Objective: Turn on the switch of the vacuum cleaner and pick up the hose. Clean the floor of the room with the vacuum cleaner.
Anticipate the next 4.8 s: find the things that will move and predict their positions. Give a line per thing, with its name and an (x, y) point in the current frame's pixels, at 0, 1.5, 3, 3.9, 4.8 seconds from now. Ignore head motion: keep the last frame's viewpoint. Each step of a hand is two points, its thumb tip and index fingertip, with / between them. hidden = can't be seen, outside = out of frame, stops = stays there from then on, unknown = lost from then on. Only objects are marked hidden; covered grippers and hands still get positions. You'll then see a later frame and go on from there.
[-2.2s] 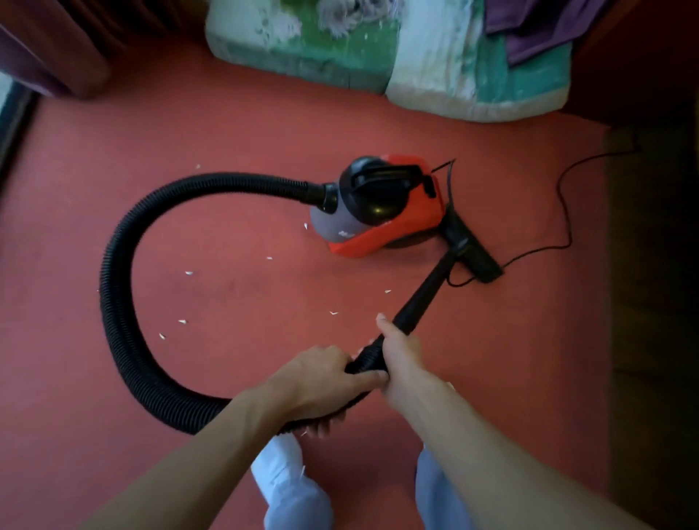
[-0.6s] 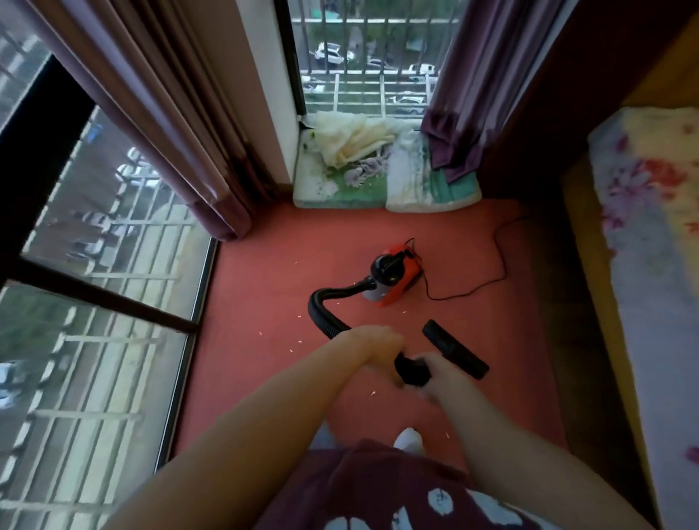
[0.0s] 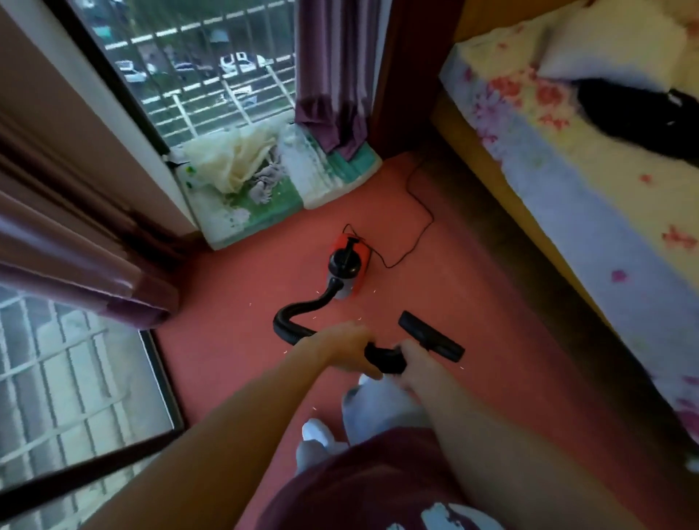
black vacuum hose with wand and floor nozzle: (384, 358) (354, 300) (362, 342) (359, 303) (326, 324)
left hand: (381, 371)/(368, 356) (355, 298)/(345, 305) (363, 346)/(355, 349) (357, 301)/(354, 310) (323, 322)/(310, 330)
right hand: (390, 352)/(388, 352) (354, 291)/(354, 297) (365, 336)/(359, 339) (367, 294)/(365, 296) (337, 323)/(332, 322)

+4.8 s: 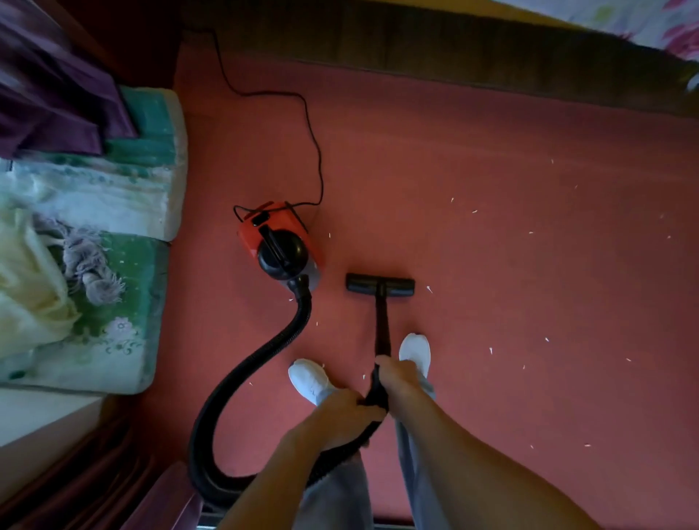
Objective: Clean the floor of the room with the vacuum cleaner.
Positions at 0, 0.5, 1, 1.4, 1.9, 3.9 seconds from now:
black vacuum hose with wand and floor nozzle: (378, 391) (360, 405) (351, 420) (370, 428) (398, 417) hidden
left hand: (383, 411)/(375, 427) (362, 421)/(361, 432) (360, 442)/(356, 442) (385, 450)/(380, 457) (411, 442)/(407, 446) unknown
right hand: (381, 366)/(375, 372) (365, 365)/(363, 369) (355, 378)/(358, 382) (371, 376)/(371, 386) (393, 371)/(392, 384) unknown

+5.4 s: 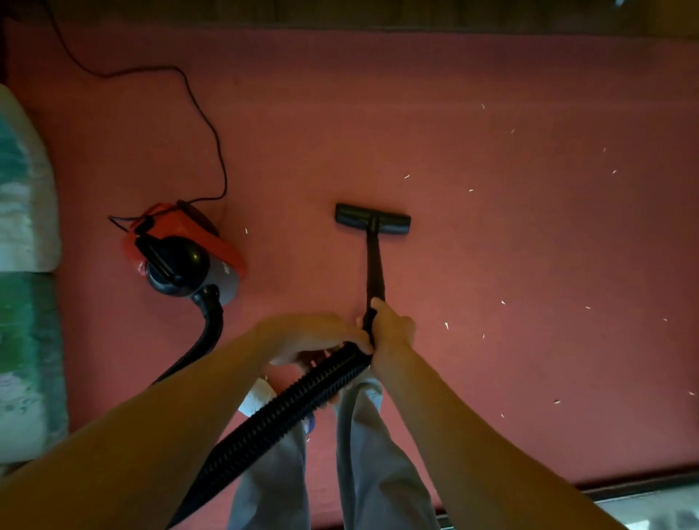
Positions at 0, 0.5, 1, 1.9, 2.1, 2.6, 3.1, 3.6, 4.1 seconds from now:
black vacuum hose with wand and floor nozzle: (367, 333) (405, 302) (450, 265) (489, 228) (482, 216) (492, 166) (521, 132) (523, 154) (521, 178)

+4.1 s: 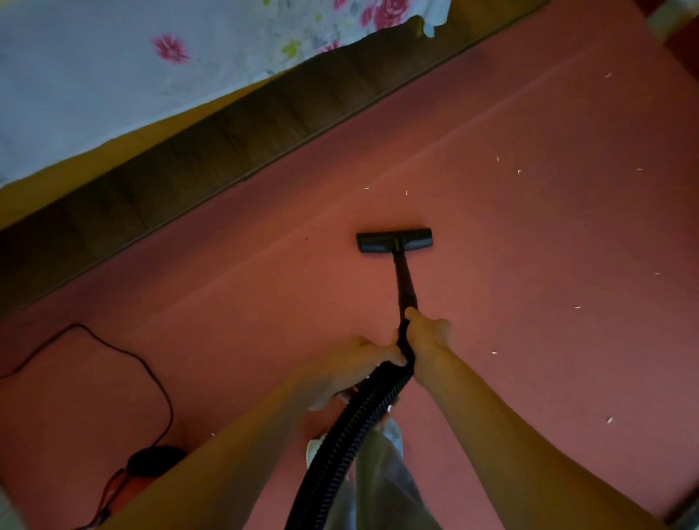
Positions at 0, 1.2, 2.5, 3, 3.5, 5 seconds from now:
black vacuum hose with wand and floor nozzle: (405, 350) (409, 327) (390, 431) outside outside outside
left hand: (405, 359)/(402, 385) (416, 344)/(419, 362) (397, 450)/(384, 481) outside outside outside
right hand: (402, 311)/(402, 325) (392, 295)/(391, 304) (376, 374)/(375, 384) outside outside outside

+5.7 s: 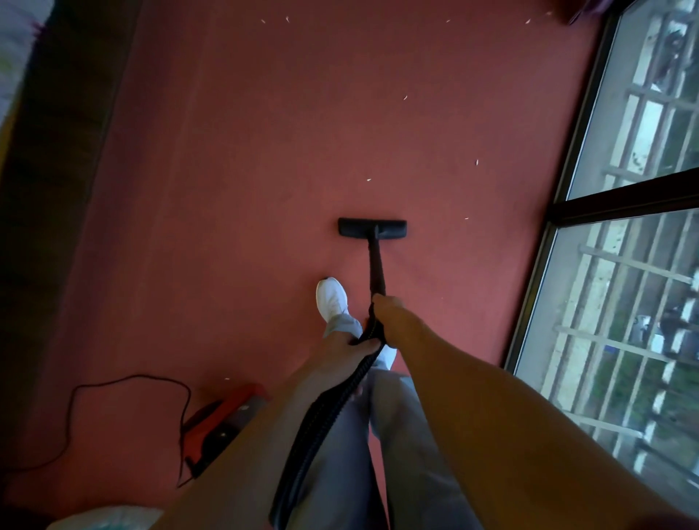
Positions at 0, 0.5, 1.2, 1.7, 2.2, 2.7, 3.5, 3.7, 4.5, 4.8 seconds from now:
black vacuum hose with wand and floor nozzle: (374, 330) (367, 323) (359, 257) (369, 275) (409, 287) (446, 254) outside outside (686, 127) (620, 145)
left hand: (378, 338)/(363, 356) (370, 331)/(366, 346) (354, 260)/(353, 284) (369, 279)/(363, 292) (410, 287)/(390, 311) (448, 257)/(433, 278) outside outside outside (658, 115)/(638, 166)
right hand: (374, 301)/(367, 311) (366, 286)/(361, 300) (357, 227)/(356, 237) (382, 249)/(369, 264) (420, 274)/(407, 283) (461, 235)/(452, 245) (696, 16)/(686, 47) outside (643, 108)/(657, 118) (595, 138)/(598, 141)

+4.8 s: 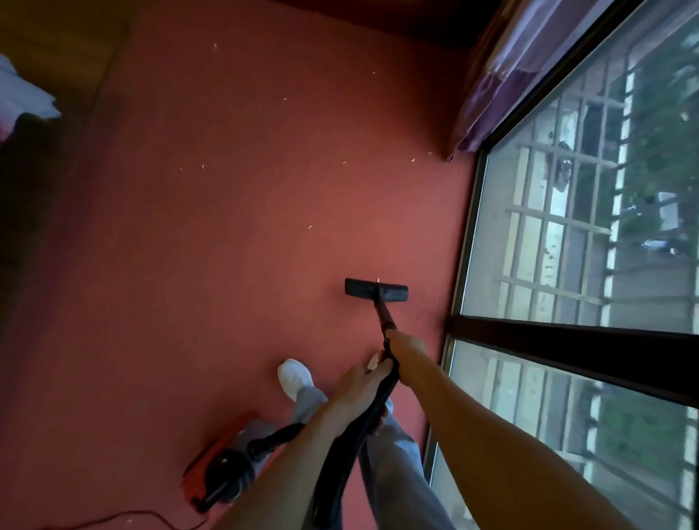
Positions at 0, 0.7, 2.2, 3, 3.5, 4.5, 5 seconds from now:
black vacuum hose with wand and floor nozzle: (390, 361) (365, 346) (281, 250) (204, 134) (144, 91) (179, 143) (157, 141)
red and black vacuum cleaner canister: (226, 466) (226, 466) (226, 466) (114, 369) (50, 342) (62, 289) (62, 289)
left hand: (394, 357)/(393, 391) (366, 348)/(368, 372) (266, 246)/(277, 266) (194, 128)/(202, 148) (135, 86)/(155, 106) (158, 131)/(171, 136) (134, 126)/(158, 141)
right hand: (388, 338)/(385, 346) (363, 323)/(362, 332) (278, 236)/(283, 246) (190, 127)/(193, 138) (118, 79)/(144, 96) (167, 143)/(190, 155) (147, 134)/(165, 145)

